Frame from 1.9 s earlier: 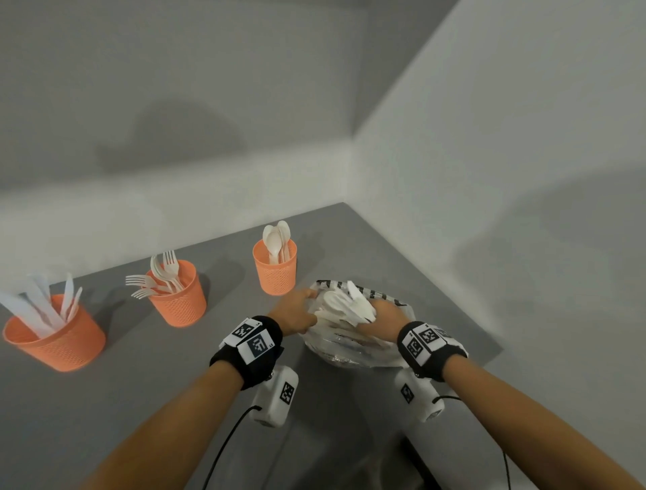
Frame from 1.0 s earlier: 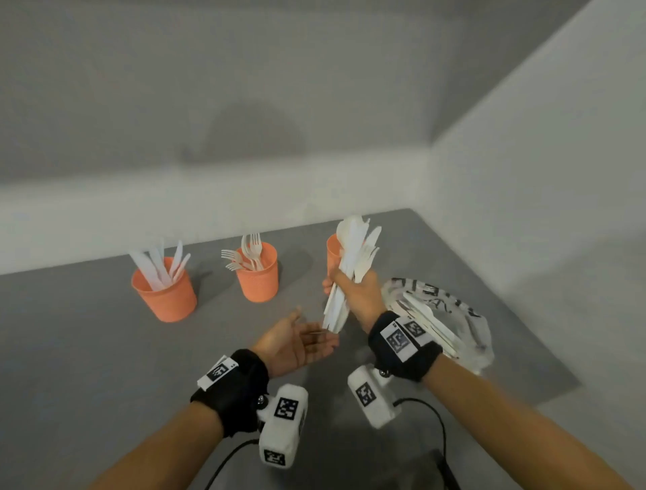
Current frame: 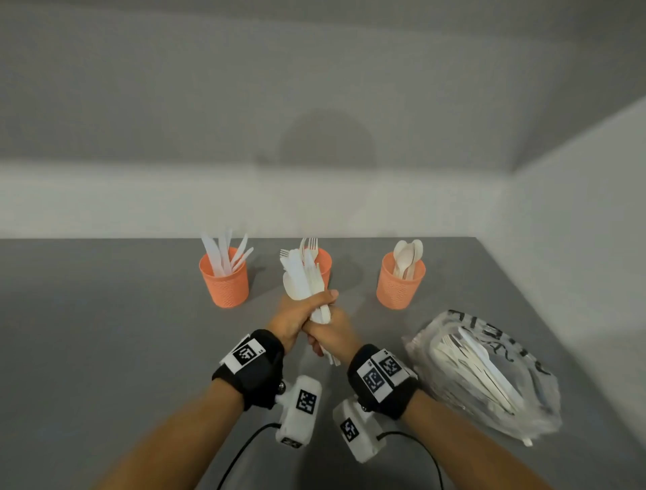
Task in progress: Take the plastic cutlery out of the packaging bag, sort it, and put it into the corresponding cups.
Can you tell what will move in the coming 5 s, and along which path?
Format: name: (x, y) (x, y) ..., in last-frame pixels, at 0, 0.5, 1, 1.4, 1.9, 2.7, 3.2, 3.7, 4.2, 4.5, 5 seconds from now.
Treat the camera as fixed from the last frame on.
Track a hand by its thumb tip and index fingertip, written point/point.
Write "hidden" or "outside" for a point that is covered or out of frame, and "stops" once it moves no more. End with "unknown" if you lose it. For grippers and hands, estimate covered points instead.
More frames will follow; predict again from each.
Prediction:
bunch of mixed white plastic cutlery: (314, 298) (331, 298) (340, 292) (344, 291) (342, 287) (326, 291) (321, 299) (333, 293) stops
few white plastic knives: hidden hidden hidden (319, 280) (266, 238) (228, 250) hidden hidden hidden hidden hidden
few white plastic knives: hidden hidden hidden hidden hidden hidden hidden hidden (310, 274) (300, 266) (291, 256)
left hand: (338, 294)/(329, 299) (348, 269)/(349, 287) (321, 249)/(315, 250) (314, 256)/(309, 257) (246, 210)/(240, 210) (226, 241)/(219, 225) (327, 264)/(333, 277) (316, 250)/(316, 253) (303, 250)/(300, 254) (290, 238)/(290, 244) (279, 229)/(283, 236)
right hand: (304, 319)/(306, 327) (314, 306)/(304, 298) (320, 295)/(318, 294) (327, 285)/(322, 292) (326, 294)/(327, 296) (312, 297)/(305, 299) (308, 311)/(297, 311) (313, 294)/(311, 292) (316, 291)/(312, 298) (312, 286)/(304, 296) (314, 290)/(303, 294)

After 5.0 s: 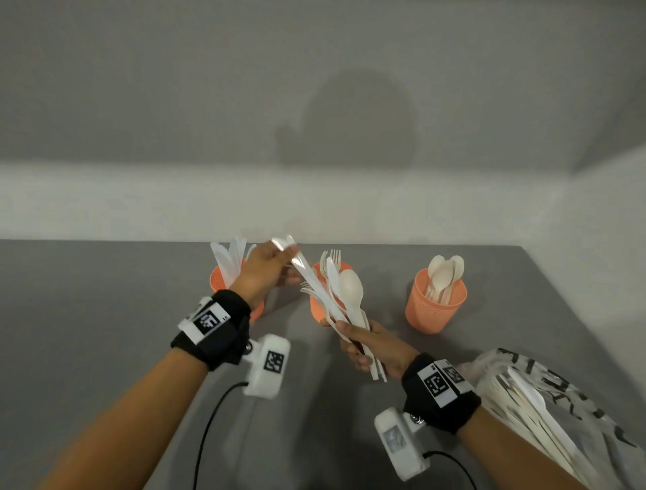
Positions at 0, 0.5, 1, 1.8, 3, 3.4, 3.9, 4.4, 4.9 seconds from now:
bunch of mixed white plastic cutlery: (355, 321) (348, 316) (344, 317) (334, 303) (348, 319) (346, 323) (347, 322) (344, 317) (336, 312)
few white plastic knives: (311, 278) (217, 247) (235, 265) hidden hidden hidden hidden hidden hidden
few white plastic knives: hidden hidden hidden hidden (272, 264) (287, 309) (296, 303) (205, 221) (239, 259)
left hand: (297, 246)/(302, 254) (213, 214)/(204, 193) (244, 259)/(232, 243) (345, 267)/(340, 281) (246, 230)/(263, 232) (320, 278)/(318, 284) (309, 261)/(317, 276) (203, 186)/(210, 215) (240, 249)/(246, 243)
right hand: (337, 320)/(324, 324) (325, 314)/(335, 326) (319, 316)/(335, 328) (317, 319)/(318, 328) (337, 317)/(320, 325) (331, 316)/(312, 326) (328, 313)/(315, 326) (330, 311)/(320, 325) (332, 296)/(311, 314)

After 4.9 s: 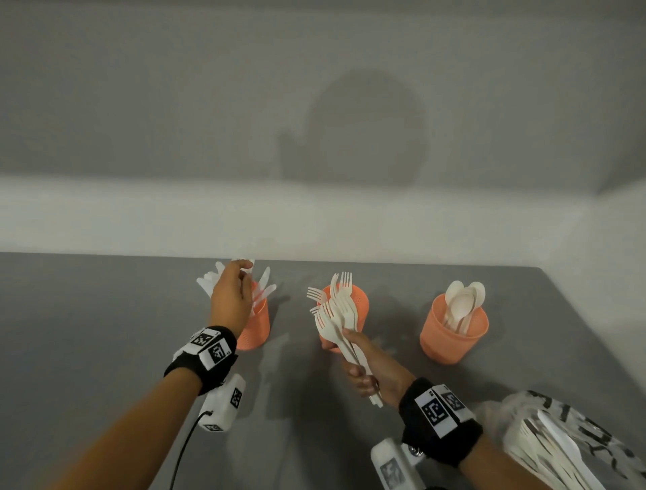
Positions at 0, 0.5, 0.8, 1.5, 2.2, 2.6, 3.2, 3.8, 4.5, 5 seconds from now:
clear plastic cutlery bag with black lettering: (563, 445) (563, 445) (563, 445) (563, 445) (563, 445) (563, 445) (563, 445) (563, 445) outside outside
bunch of mixed white plastic cutlery: (349, 346) (361, 337) (371, 337) (386, 331) hidden hidden hidden hidden hidden hidden
few white plastic forks: hidden hidden hidden (352, 337) (367, 335) (347, 256) (351, 293) hidden hidden hidden
white plastic spoon: hidden hidden hidden hidden (397, 329) (490, 286) (469, 311) hidden hidden hidden
bunch of mixed white plastic cutlery: hidden hidden hidden hidden hidden hidden hidden hidden (548, 453) (523, 440)
left hand: (246, 272)/(253, 266) (300, 279)/(300, 276) (370, 318)/(373, 333) (376, 314)/(374, 327) (378, 320)/(384, 334) (342, 225)/(354, 226) (354, 282)/(356, 270) (386, 286)/(366, 256) (519, 457)/(519, 429) (501, 438)/(514, 404)
right hand: (344, 327)/(322, 347) (356, 324)/(338, 338) (371, 327)/(360, 340) (380, 330)/(381, 347) (395, 334)/(387, 340) (484, 291)/(480, 282) (483, 318)/(470, 300) (456, 302)/(483, 283) (560, 488)/(570, 456) (526, 460)/(527, 416)

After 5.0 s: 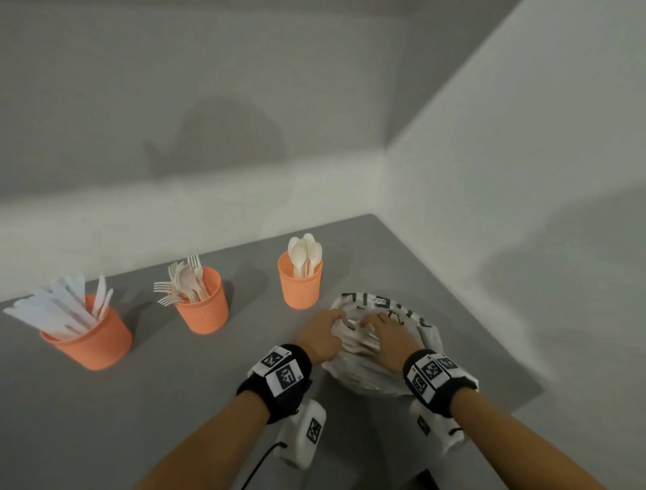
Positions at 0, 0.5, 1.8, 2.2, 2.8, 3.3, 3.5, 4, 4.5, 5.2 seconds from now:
clear plastic cutlery bag with black lettering: (380, 349) (381, 350) (378, 353) (384, 353) (371, 355) (370, 327) stops
bunch of mixed white plastic cutlery: (357, 336) (365, 334) (374, 335) (379, 340) (395, 313) (293, 290) (233, 295) (160, 321) (158, 340) (177, 322)
left hand: (333, 339)/(343, 313) (328, 338)/(341, 313) (343, 328)/(348, 317) (345, 322)/(342, 323) (344, 304)/(349, 316) (257, 319)/(282, 338) (210, 322)/(252, 336) (179, 311)/(176, 300) (166, 308)/(169, 320) (164, 299)/(153, 307)
right hand: (360, 349)/(358, 319) (367, 355)/(373, 334) (361, 351)/(371, 341) (365, 353)/(373, 344) (375, 312)/(383, 315) (272, 275)/(281, 281) (210, 292)/(216, 299) (147, 351)/(145, 317) (142, 367)/(137, 376) (150, 339)/(160, 341)

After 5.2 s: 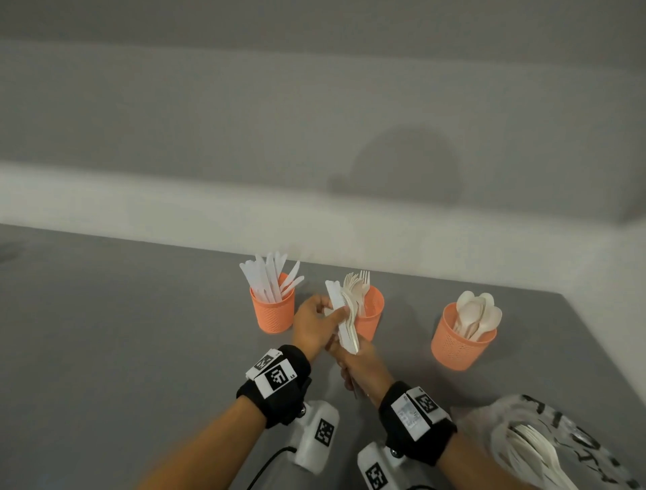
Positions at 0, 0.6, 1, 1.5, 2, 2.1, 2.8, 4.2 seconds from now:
bunch of mixed white plastic cutlery: (349, 331) (364, 325) (355, 337) (362, 334) (360, 323) (355, 321) (367, 322) (360, 330)
few white plastic knives: (340, 315) (332, 312) (311, 306) (316, 315) (310, 306) (323, 308) (269, 250) hidden
left hand: (345, 306)/(335, 308) (323, 280)/(322, 288) (340, 284)/(332, 294) (329, 290)/(330, 295) (326, 278)/(329, 290) (332, 289)/(340, 295) (273, 232)/(277, 237) (375, 297)/(372, 311)
right hand: (327, 336)/(330, 340) (352, 321)/(345, 339) (338, 332)/(330, 344) (346, 329)/(341, 335) (344, 317)/(337, 319) (340, 314)/(330, 324) (356, 309)/(348, 323) (349, 312)/(342, 336)

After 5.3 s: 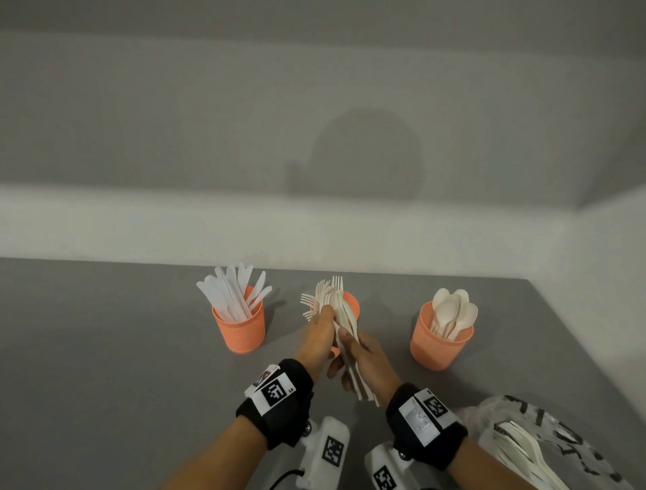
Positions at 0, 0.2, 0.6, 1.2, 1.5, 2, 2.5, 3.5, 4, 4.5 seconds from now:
clear plastic cutlery bag with black lettering: (535, 445) (535, 445) (535, 445) (535, 445) (535, 445) (535, 445) (535, 445) outside outside outside
few white plastic forks: hidden (330, 339) (318, 340) (339, 318) (341, 301) (342, 288) hidden hidden hidden hidden
few white plastic spoons: hidden hidden hidden (373, 355) (426, 317) (466, 308) hidden hidden hidden hidden
left hand: (330, 311)/(346, 321) (320, 307)/(339, 316) (350, 301)/(346, 313) (368, 315)/(363, 305) (355, 267)/(362, 272) (349, 267)/(358, 262) (348, 299)/(347, 300) (496, 419)/(501, 427) (472, 448)/(488, 414) (467, 442)/(480, 409)
right hand: (340, 324)/(326, 336) (343, 323)/(325, 339) (347, 322)/(335, 342) (354, 327)/(346, 344) (420, 298)/(410, 293) (472, 298)/(466, 287) (434, 302)/(443, 286) (539, 439)/(543, 455) outside/(517, 458) (501, 477)/(499, 449)

